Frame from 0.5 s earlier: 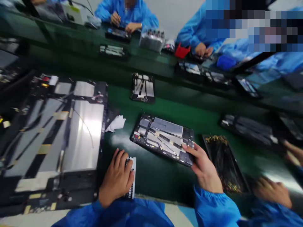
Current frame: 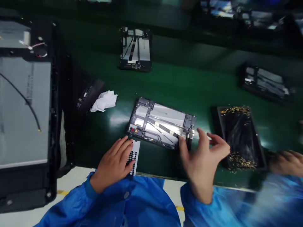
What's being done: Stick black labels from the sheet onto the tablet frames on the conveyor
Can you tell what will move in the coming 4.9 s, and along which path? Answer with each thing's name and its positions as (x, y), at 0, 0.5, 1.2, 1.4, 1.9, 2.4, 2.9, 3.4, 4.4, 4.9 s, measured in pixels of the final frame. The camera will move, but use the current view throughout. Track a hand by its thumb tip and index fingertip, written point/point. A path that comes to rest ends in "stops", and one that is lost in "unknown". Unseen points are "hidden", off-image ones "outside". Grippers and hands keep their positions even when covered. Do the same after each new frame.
white sheet of black labels: (134, 158) (136, 155) (137, 155) (138, 154) (142, 154) stops
left hand: (131, 157)/(134, 144) (134, 156)/(135, 148) (133, 156)/(134, 149) (137, 155)/(139, 143) (140, 154)/(144, 140) (141, 153)/(147, 138) stops
right hand: (179, 138)/(185, 132) (141, 150)/(136, 152) (147, 150)/(139, 150) (159, 145)/(151, 144) (156, 140)/(151, 141) (153, 140)/(151, 141) (152, 140)/(151, 142) (153, 141)/(151, 141) (155, 141)/(153, 143) (156, 142)/(152, 140)

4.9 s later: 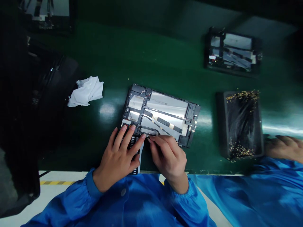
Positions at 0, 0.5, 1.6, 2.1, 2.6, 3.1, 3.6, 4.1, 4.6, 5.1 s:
white sheet of black labels: (136, 154) (136, 153) (136, 151) (136, 150) (140, 149) (142, 153) (143, 150) (137, 145) stops
left hand: (136, 151)/(144, 135) (136, 151)/(144, 135) (138, 159)/(136, 147) (137, 158)/(137, 146) (138, 152)/(141, 151) (136, 150)/(142, 152) (146, 158)/(154, 150) (156, 155)/(168, 142) stops
right hand: (152, 140)/(148, 138) (153, 145)/(149, 136) (144, 159)/(139, 156) (144, 154)/(139, 153) (146, 160)/(138, 157) (147, 156)/(141, 153) (180, 152)/(180, 146) (181, 150)/(176, 145) (180, 150)/(179, 143) (179, 149)/(178, 145)

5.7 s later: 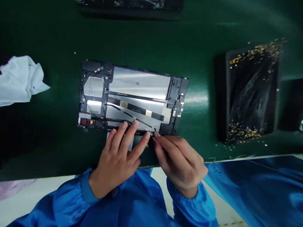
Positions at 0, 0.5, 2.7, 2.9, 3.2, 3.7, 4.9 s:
open tablet frame: (133, 99) (133, 99) (159, 82) outside outside outside outside
open tablet frame: (129, 6) (129, 6) (129, 6) (129, 6) (129, 6) hidden (143, 99)
white sheet of black labels: (109, 136) (109, 136) (109, 136) (109, 136) (109, 136) (109, 136) (112, 148)
left hand: (133, 150)/(146, 133) (133, 151)/(150, 133) (119, 147)/(104, 129) (120, 149)/(103, 128) (115, 144)/(99, 124) (98, 134)/(83, 115) (109, 160)/(106, 139)
right hand: (158, 140)/(154, 138) (159, 141)/(154, 135) (217, 62)/(191, 84) outside outside unknown

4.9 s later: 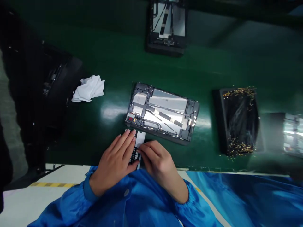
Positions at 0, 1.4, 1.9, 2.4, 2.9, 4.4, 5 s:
white sheet of black labels: (137, 147) (143, 138) (143, 136) (144, 138) (146, 136) (142, 140) (141, 145)
left hand: (136, 155)/(136, 137) (143, 144)/(145, 131) (143, 142)/(144, 127) (143, 143)/(147, 128) (144, 143)/(148, 128) (144, 146)/(142, 130) (136, 154)/(141, 144)
right hand: (140, 149)/(135, 150) (158, 129)/(150, 129) (155, 129)/(149, 129) (155, 130)/(150, 126) (155, 131)/(154, 129) (150, 144)/(147, 143) (145, 153)/(141, 152)

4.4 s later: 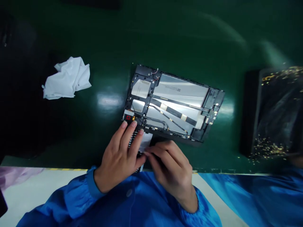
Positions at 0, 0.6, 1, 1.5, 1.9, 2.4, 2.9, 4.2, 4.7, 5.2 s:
white sheet of black labels: (142, 145) (140, 149) (141, 144) (141, 148) (157, 145) (165, 146) stops
left hand: (144, 148)/(142, 132) (135, 159)/(140, 146) (134, 156)/(143, 145) (135, 154)/(142, 144) (155, 155)/(167, 147) (163, 152)/(178, 138) (162, 152)/(180, 138) (163, 152)/(183, 137) (164, 152)/(179, 139) (163, 153)/(182, 141)
right hand: (151, 148)/(148, 149) (145, 158)/(141, 156) (142, 158)/(140, 161) (148, 155)/(144, 159) (189, 150)/(190, 152) (189, 143)/(185, 142) (190, 145)/(184, 140) (190, 140)/(193, 139) (191, 141)/(196, 140) (190, 139)/(195, 141)

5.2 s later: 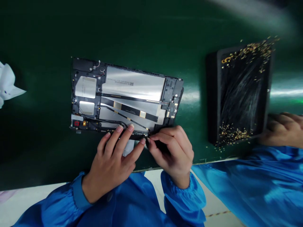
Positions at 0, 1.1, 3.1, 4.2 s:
white sheet of black labels: (129, 148) (129, 148) (129, 148) (102, 156)
left hand: (129, 153)/(142, 139) (128, 155)/(133, 138) (96, 150)/(83, 130) (84, 170)/(89, 154)
right hand: (150, 137)/(150, 139) (142, 137)/(151, 142) unknown

